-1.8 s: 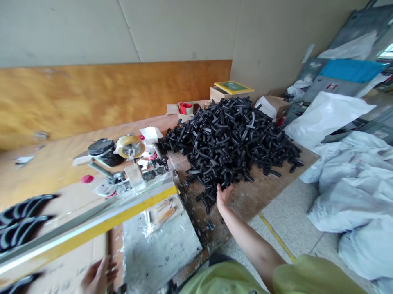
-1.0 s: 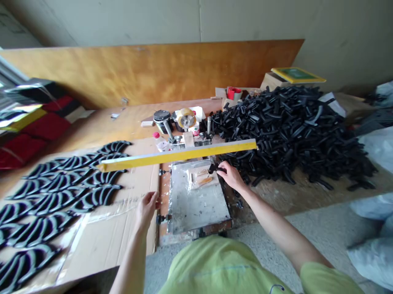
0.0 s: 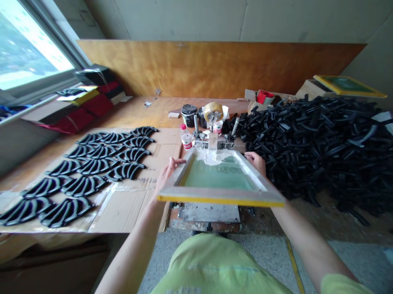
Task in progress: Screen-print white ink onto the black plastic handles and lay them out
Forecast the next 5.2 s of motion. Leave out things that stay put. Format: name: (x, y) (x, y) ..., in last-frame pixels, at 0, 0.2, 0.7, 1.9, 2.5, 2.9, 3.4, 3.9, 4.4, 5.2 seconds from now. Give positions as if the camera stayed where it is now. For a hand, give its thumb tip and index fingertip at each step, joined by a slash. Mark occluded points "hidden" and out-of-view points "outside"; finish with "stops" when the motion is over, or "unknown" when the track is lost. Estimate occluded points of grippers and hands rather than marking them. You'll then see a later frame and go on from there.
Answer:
yellow-edged screen printing frame: (216, 176) (214, 189) (212, 188) (222, 153) (218, 148) (218, 148) (223, 149) (215, 188) stops
small wooden squeegee: (213, 141) (213, 141) (213, 163) (213, 137) (213, 137) (213, 137) (213, 137) (213, 137) (208, 164) (214, 138)
black plastic handle: hidden hidden hidden (215, 171) (160, 191) (160, 192) (159, 194) stops
black plastic handle: hidden hidden hidden hidden hidden (253, 168) (215, 172) hidden hidden hidden
left hand: (177, 161)/(185, 164) (188, 184)/(186, 177) (189, 186)/(188, 181) (174, 148)/(181, 148) (166, 191)/(166, 202) unknown
right hand: (242, 157)/(239, 153) (222, 153)/(220, 141) (216, 166)/(213, 166) unknown

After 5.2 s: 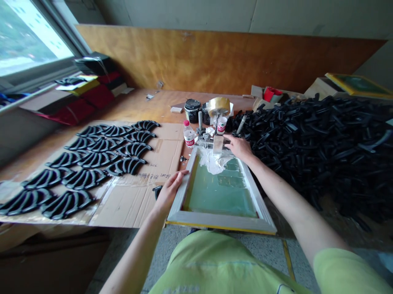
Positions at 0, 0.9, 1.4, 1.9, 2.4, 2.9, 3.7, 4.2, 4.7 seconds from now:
yellow-edged screen printing frame: (218, 188) (227, 151) (227, 151) (225, 172) (216, 187) (216, 187) (232, 155) (227, 151) (227, 151)
small wooden squeegee: (218, 145) (218, 145) (218, 145) (218, 145) (217, 155) (214, 171) (221, 137) stops
black plastic handle: hidden hidden (222, 172) hidden hidden hidden (220, 172) (151, 199) (150, 202)
left hand: (184, 176)/(188, 173) (154, 193)/(158, 203) unknown
right hand: (228, 145)/(226, 135) (246, 186)/(249, 184) (224, 175)/(218, 173) unknown

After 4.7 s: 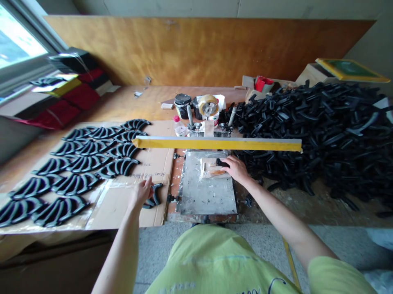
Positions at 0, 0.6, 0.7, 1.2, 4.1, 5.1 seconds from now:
yellow-edged screen printing frame: (216, 144) (212, 182) (211, 181) (210, 181) hidden (210, 181)
small wooden squeegee: (209, 128) (209, 128) (209, 128) (207, 169) (211, 137) (213, 171)
black plastic handle: (223, 164) hidden hidden hidden (131, 210) (131, 210)
left hand: (152, 178)/(153, 186) (174, 171)/(180, 170) (180, 180)/(180, 174) (183, 184)/(182, 179) unknown
right hand: (224, 169)/(222, 164) (239, 150)/(236, 146) (231, 147)/(229, 140) (214, 168)/(211, 170) unknown

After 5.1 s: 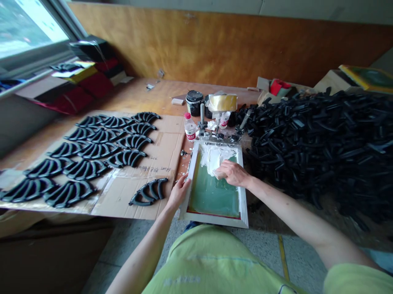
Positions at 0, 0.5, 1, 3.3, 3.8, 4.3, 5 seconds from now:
yellow-edged screen printing frame: (216, 181) (216, 181) (237, 150) hidden (251, 152) stops
small wooden squeegee: (219, 171) (218, 157) (220, 130) stops
black plastic handle: hidden hidden (221, 171) hidden hidden hidden (192, 189)
white wiping tissue: hidden hidden hidden (243, 131) (247, 166) (218, 184) (197, 191)
left hand: (190, 180)/(189, 175) (189, 179)/(189, 173) (177, 140)/(186, 139) unknown
right hand: (225, 171)/(218, 173) (219, 161)/(215, 155) unknown

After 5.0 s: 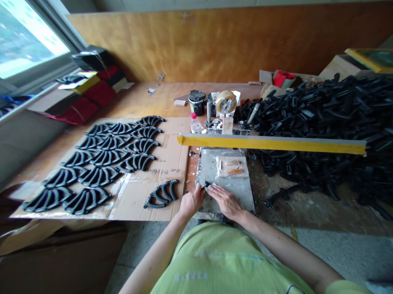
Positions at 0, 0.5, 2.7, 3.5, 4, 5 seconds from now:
yellow-edged screen printing frame: (267, 143) (267, 143) (267, 143) (267, 143) (238, 172) (227, 182)
small wooden squeegee: (228, 126) (228, 126) (228, 126) (228, 126) (228, 126) (233, 166)
black plastic handle: (204, 187) (205, 188) hidden (229, 165) hidden hidden
white wiping tissue: (209, 189) (215, 200) (305, 151) hidden hidden hidden
right hand: (217, 198)/(206, 191) (222, 204)/(211, 200) (303, 148)/(305, 149) (232, 169)/(225, 166) (263, 148)/(256, 145) (232, 168)/(230, 170)

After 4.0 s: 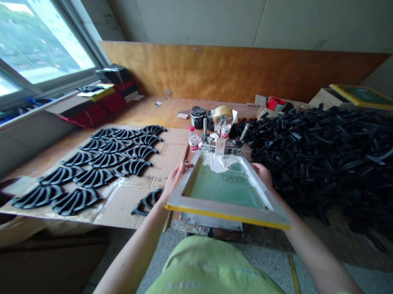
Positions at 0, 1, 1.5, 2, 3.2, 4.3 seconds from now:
yellow-edged screen printing frame: (223, 185) (216, 194) (218, 195) (241, 161) (239, 142) (224, 188)
small wooden squeegee: (220, 146) (220, 178) (216, 156) (218, 144) stops
black plastic handle: hidden hidden hidden (220, 177) (128, 219) (132, 215)
left hand: (186, 165)/(193, 168) (193, 186)/(192, 181) (192, 183)/(191, 177) (188, 154)/(193, 153) (139, 214)/(142, 223) (182, 169)/(190, 172)
right hand: (252, 164)/(246, 161) (222, 181)/(220, 182) (218, 163)/(216, 153) (232, 177)/(231, 173) (243, 180)/(246, 174) (250, 173)/(246, 169)

